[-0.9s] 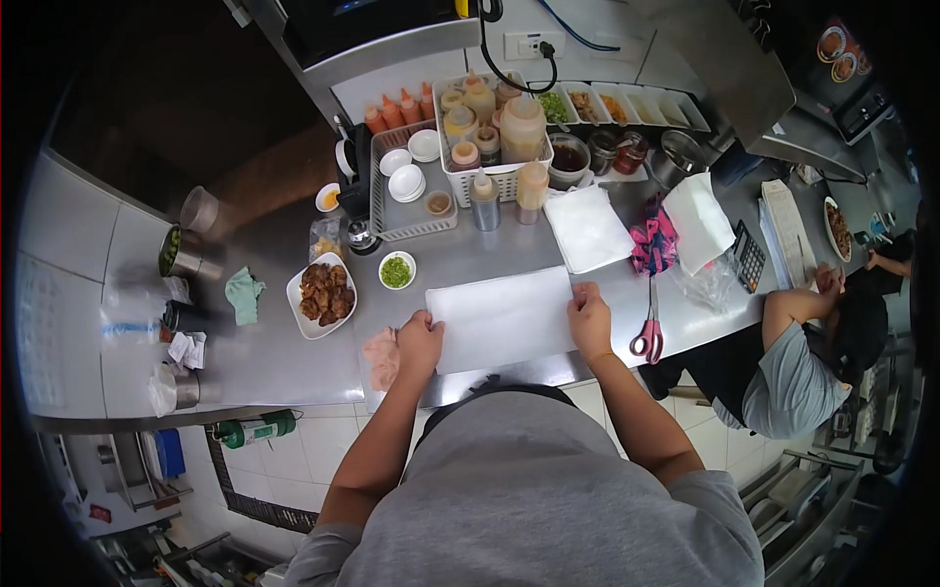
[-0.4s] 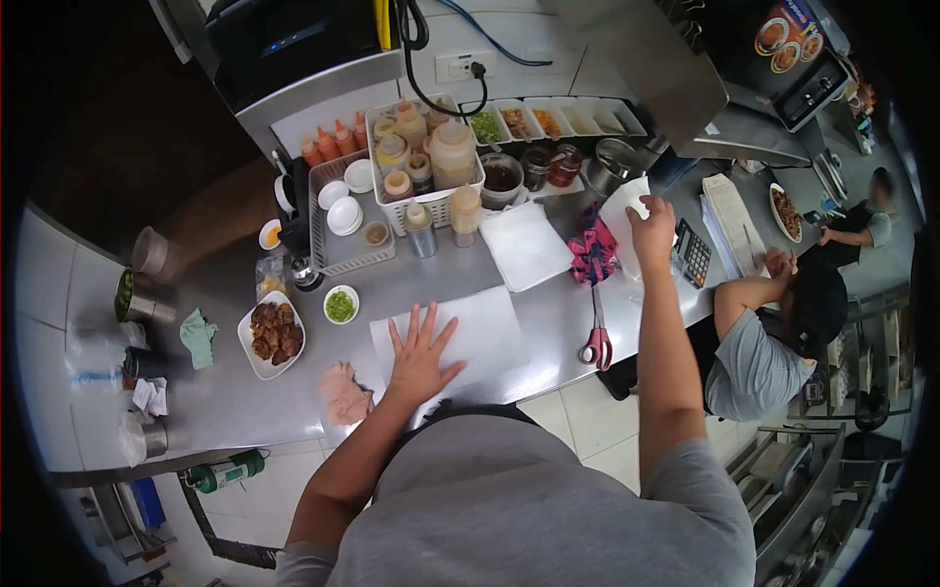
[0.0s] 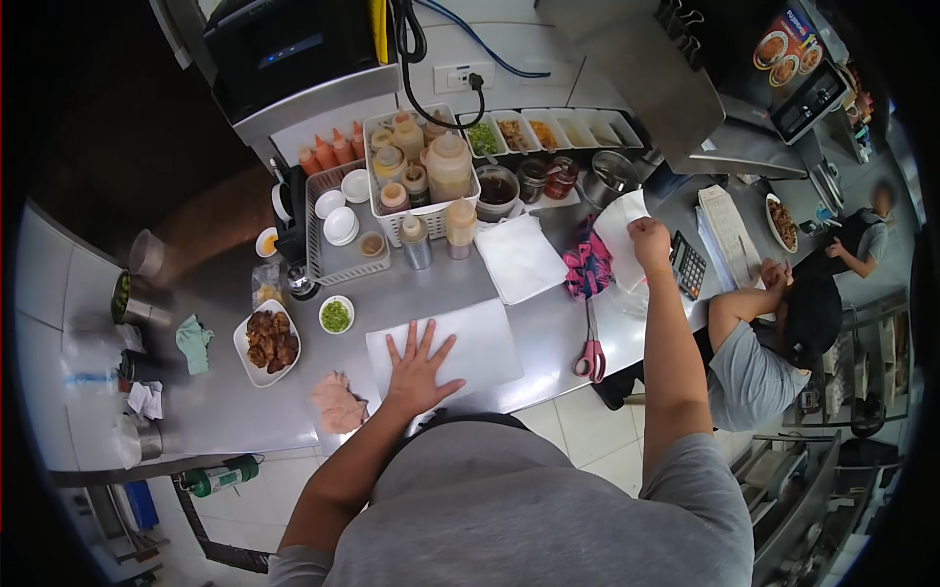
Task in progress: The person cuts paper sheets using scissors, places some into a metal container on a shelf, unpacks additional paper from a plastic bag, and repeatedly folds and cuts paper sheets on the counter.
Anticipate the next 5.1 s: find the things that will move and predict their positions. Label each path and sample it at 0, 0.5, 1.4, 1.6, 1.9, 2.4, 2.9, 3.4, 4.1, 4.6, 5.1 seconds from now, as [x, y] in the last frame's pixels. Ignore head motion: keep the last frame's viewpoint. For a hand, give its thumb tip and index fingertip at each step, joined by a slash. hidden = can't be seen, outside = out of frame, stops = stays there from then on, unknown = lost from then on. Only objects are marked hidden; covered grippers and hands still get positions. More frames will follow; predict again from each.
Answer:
white paper towel sheet: [623, 235] [491, 311] [443, 356] stops
white paper towel sheet: hidden [628, 244] [628, 244] [628, 244] [628, 244] [628, 244] [628, 244] [620, 233] [577, 235] [453, 340] [439, 341]
left hand: [461, 385]/[452, 339] [460, 320]/[462, 288] [423, 361]/[440, 334] [434, 379]/[442, 343] [396, 373]/[397, 365] [392, 383]/[390, 386] [389, 383]/[380, 388] [461, 380]/[455, 338] [499, 360]/[473, 297] [430, 319]/[465, 316] [440, 362]/[451, 330]
right hand: [628, 228]/[633, 229] [498, 307]/[494, 310] [482, 320]/[462, 323] [487, 322]/[463, 322] [518, 318]/[499, 319] [508, 333]/[516, 311] [503, 331]/[510, 309] [622, 230]/[629, 226] [589, 253]/[584, 249] [464, 320]/[459, 328] [486, 310]/[464, 311]

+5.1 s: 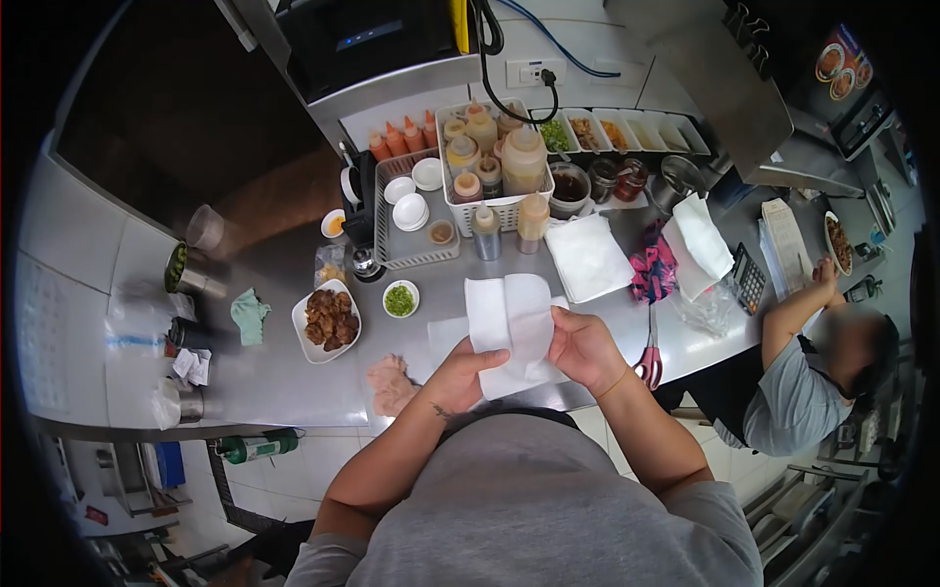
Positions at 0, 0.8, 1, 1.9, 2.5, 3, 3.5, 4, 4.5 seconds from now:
white paper towel sheet: [510, 332] [505, 350] [503, 349] [452, 364] [452, 364] [452, 364] [452, 364] [452, 364] hidden
white paper towel sheet: [701, 242] [701, 242] [701, 242] [686, 233] [685, 230] [447, 368] [441, 375] [479, 363] [489, 360]
left hand: [506, 353]/[519, 323] [452, 362]/[454, 360] [450, 365]/[444, 371] [474, 364]/[461, 337] [495, 377]/[485, 344] [432, 345]/[487, 333] [432, 354]/[468, 350] [461, 352]/[485, 349] [443, 348]/[458, 349]
right hand: [555, 306]/[533, 305] [567, 332]/[580, 310] [568, 330]/[580, 305] [686, 243]/[698, 233] [676, 239]/[680, 243] [474, 351]/[469, 353] [468, 350]/[462, 361] [511, 338]/[504, 347] [560, 343]/[564, 338]

